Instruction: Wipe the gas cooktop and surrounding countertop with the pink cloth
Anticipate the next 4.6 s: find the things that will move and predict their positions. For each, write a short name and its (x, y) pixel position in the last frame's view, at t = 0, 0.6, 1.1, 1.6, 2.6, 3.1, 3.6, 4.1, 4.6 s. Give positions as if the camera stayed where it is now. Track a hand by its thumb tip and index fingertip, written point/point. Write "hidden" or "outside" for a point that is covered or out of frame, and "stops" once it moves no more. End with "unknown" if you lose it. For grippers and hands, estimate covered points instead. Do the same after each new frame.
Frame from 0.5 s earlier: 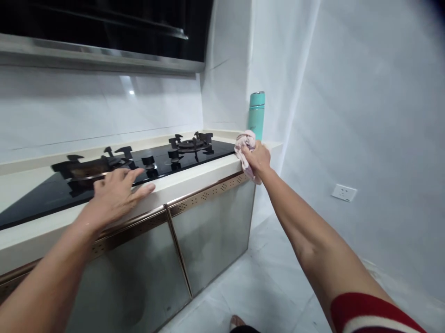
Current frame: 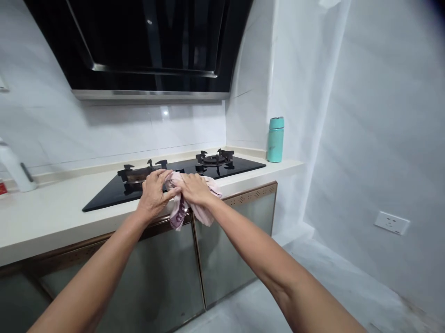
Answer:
pink cloth: (189, 196) (195, 194) (170, 204) (36, 251) (198, 198) (31, 254) (129, 225) (191, 201) (38, 251)
left hand: (180, 189)/(172, 173) (215, 203)/(209, 188) (176, 217)/(176, 196) (43, 259)/(43, 226) (197, 213)/(201, 194) (33, 267)/(38, 233) (144, 235)/(137, 211) (189, 218)/(192, 195) (43, 261)/(47, 232)
right hand: (176, 181)/(180, 180) (235, 174)/(233, 181) (238, 181)/(234, 181) (237, 182)/(231, 184) (238, 182)/(235, 183) stops

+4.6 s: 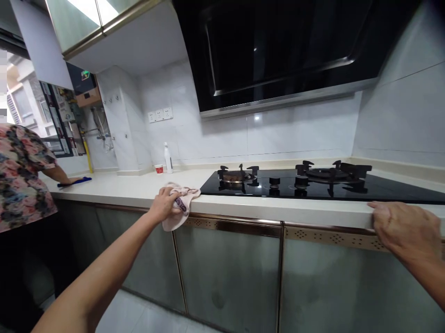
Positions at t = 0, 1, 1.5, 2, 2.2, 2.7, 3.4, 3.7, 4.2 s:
pink cloth: (179, 204) (252, 187) (280, 209) (166, 205) (161, 205) (244, 208) (301, 214) (298, 209) outside
left hand: (180, 211)/(183, 196) (275, 191)/(259, 179) (275, 221)/(280, 199) (163, 210)/(167, 191) (161, 209)/(162, 192) (245, 220)/(251, 198) (284, 214)/(282, 185) (258, 186)/(254, 184) (263, 195)/(257, 190)

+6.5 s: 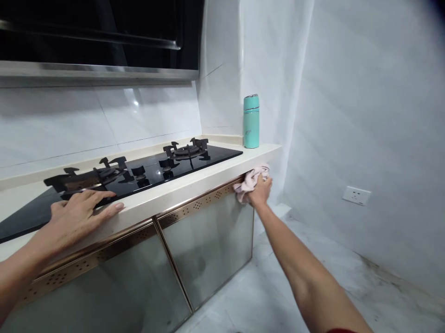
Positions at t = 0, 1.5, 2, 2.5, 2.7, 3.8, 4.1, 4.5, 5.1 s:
pink cloth: hidden hidden hidden hidden (167, 282) (178, 257) (238, 211) (224, 225) (176, 273)

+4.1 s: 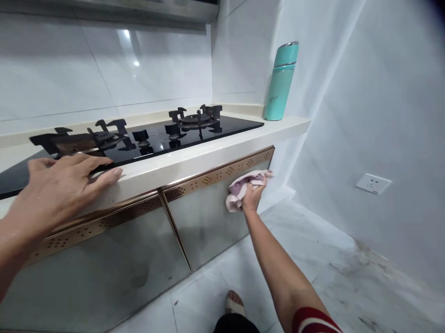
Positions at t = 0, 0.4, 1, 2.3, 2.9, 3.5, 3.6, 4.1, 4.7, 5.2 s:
pink cloth: (245, 188) (231, 201) (182, 246) (242, 136) (118, 191) (130, 190) (130, 192) outside (28, 236) (138, 194)
left hand: (107, 175)/(115, 168) (117, 170)/(113, 165) (108, 172)/(108, 171) (102, 171)/(104, 170) (71, 159)/(87, 151) (158, 197)/(148, 167) (162, 191)/(149, 171) outside (72, 228)/(57, 201) (151, 200)/(142, 173)

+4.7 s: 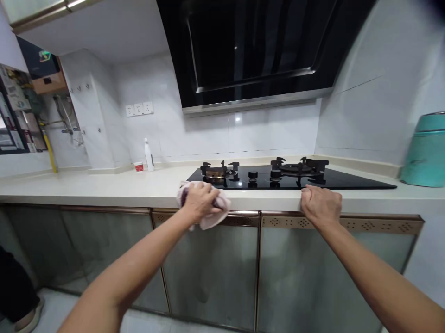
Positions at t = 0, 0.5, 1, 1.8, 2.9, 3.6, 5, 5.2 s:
pink cloth: (207, 204) (254, 205) (147, 204) (258, 205) (233, 202) (406, 201) (405, 193) (370, 201)
left hand: (221, 209)/(218, 194) (262, 212)/(260, 193) (151, 209)/(153, 190) (272, 213)/(270, 191) (221, 188)/(222, 186) (230, 190)/(222, 185) stops
right hand: (306, 191)/(303, 191) (309, 193)/(305, 193) (308, 191)/(307, 192) (307, 191)/(305, 190) (227, 203)/(232, 185) (392, 186)/(399, 182) (409, 184)/(442, 185) unknown

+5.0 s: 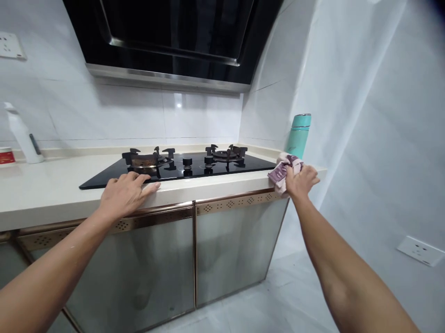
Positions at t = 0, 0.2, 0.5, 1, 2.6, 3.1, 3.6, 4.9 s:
pink cloth: (285, 173) (269, 181) (230, 200) (280, 163) (282, 171) (209, 178) (178, 190) (137, 201)
left hand: (154, 186)/(149, 180) (155, 186)/(149, 180) (153, 188)/(151, 181) (154, 187)/(148, 180) (153, 188)/(151, 181) (151, 190)/(154, 183) (152, 185)/(147, 175) (132, 218)/(134, 185)

